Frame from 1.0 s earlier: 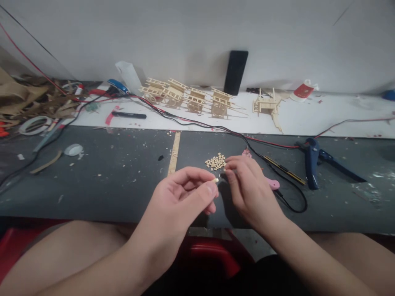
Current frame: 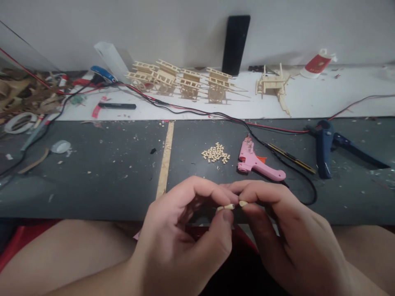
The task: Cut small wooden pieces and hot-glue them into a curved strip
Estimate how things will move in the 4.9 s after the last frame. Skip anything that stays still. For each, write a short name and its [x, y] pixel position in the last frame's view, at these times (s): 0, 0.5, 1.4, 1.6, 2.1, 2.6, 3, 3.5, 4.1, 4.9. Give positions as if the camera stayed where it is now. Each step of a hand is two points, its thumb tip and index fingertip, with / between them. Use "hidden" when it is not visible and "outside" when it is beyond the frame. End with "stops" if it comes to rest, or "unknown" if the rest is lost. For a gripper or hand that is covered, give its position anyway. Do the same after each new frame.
small wooden piece: [243, 203] [241, 206] [240, 207] stops
left hand: [231, 207]/[232, 210] [237, 208]/[235, 207] [235, 207]/[238, 210] [233, 208]/[237, 209] [227, 211]/[239, 210] [226, 212]/[238, 211] [225, 212]/[240, 211] [229, 214]/[237, 210] stops
right hand: [244, 206]/[237, 204] [245, 206]/[233, 204] [243, 206]/[236, 209] [244, 207]/[236, 211] [248, 207]/[237, 213] [247, 209]/[235, 212] [248, 209]/[239, 217] [247, 212]/[235, 212] [244, 212]/[233, 209] [243, 212]/[230, 209]

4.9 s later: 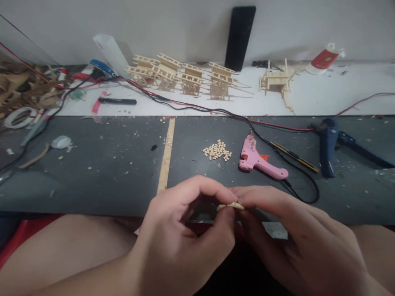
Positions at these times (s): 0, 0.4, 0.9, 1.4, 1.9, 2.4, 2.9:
curved strip of glued wooden pieces: [230, 206] [230, 206] [230, 206] [229, 204] [235, 204] stops
left hand: [231, 209]/[235, 205] [231, 211]/[235, 208] [231, 209]/[234, 206] [233, 201]/[232, 204] [237, 202]/[238, 206] [247, 174]/[239, 178] [248, 209]/[236, 218]
right hand: [246, 210]/[232, 207] [246, 209]/[235, 207] [247, 210]/[235, 209] [246, 211]/[235, 205] [249, 208]/[239, 211] [247, 203]/[239, 203] [251, 206]/[242, 212]

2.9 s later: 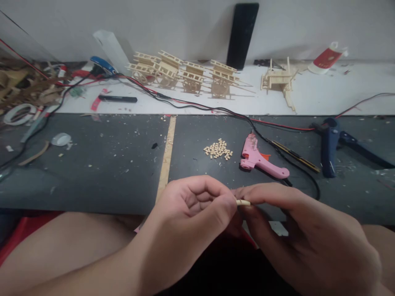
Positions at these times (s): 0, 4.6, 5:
curved strip of glued wooden pieces: [241, 202] [220, 186] [222, 186]
left hand: [251, 208]/[239, 216] [219, 179]/[219, 197] [224, 178]/[221, 200]

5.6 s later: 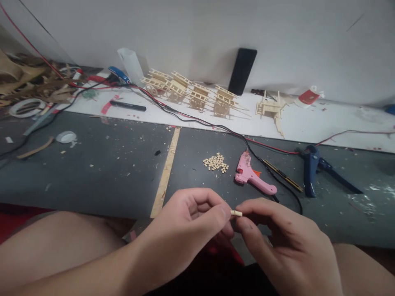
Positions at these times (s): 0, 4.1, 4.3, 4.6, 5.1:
curved strip of glued wooden pieces: [235, 213] [244, 201] [243, 200] [238, 215] [219, 188]
right hand: [240, 215]/[234, 218] [250, 200]/[247, 206] [248, 202]/[244, 205] [244, 215]/[241, 223] [244, 183]/[253, 169]

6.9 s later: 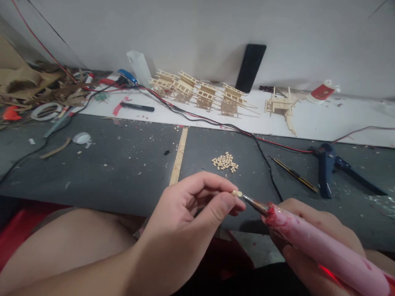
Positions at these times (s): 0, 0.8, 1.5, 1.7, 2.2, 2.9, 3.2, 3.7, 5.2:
pink hot glue gun: [324, 246] [323, 246] [322, 246] [322, 245] [320, 244] [319, 243] [318, 243] [318, 243] [307, 248]
left hand: [241, 189]/[237, 194] [240, 192]/[236, 198] [237, 189]/[238, 196] [236, 190]/[237, 196] [236, 192]/[236, 199] [236, 190]/[236, 198] [235, 190]/[236, 197] [237, 189]/[236, 197] [228, 189]/[232, 195]

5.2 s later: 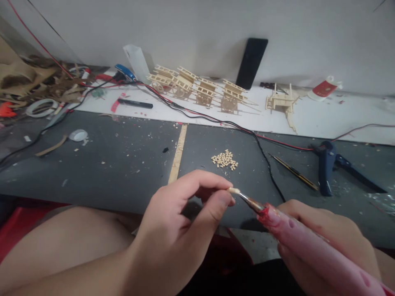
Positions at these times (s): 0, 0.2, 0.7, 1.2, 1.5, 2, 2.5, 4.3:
pink hot glue gun: [312, 249] [313, 252] [298, 256] [317, 193] [270, 171] [271, 167] [296, 185] [296, 185]
curved strip of glued wooden pieces: [233, 191] [235, 191] [234, 191] [215, 170] [204, 160] [193, 156] [221, 179] [224, 180]
small wooden piece: hidden hidden hidden hidden hidden hidden [233, 169] [293, 258]
left hand: [229, 187]/[232, 193] [222, 189]/[233, 192] [218, 193]/[231, 199] [211, 172]/[212, 177] [206, 159]/[200, 152] [197, 157]/[188, 132] [210, 181]/[217, 167] [222, 177]/[223, 186]
right hand: [273, 224]/[281, 244] [278, 231]/[285, 244] [287, 234]/[287, 240] [298, 199]/[298, 177] [270, 182]/[274, 176] [275, 174]/[277, 164] [233, 171]/[236, 169] [277, 230]/[286, 250]

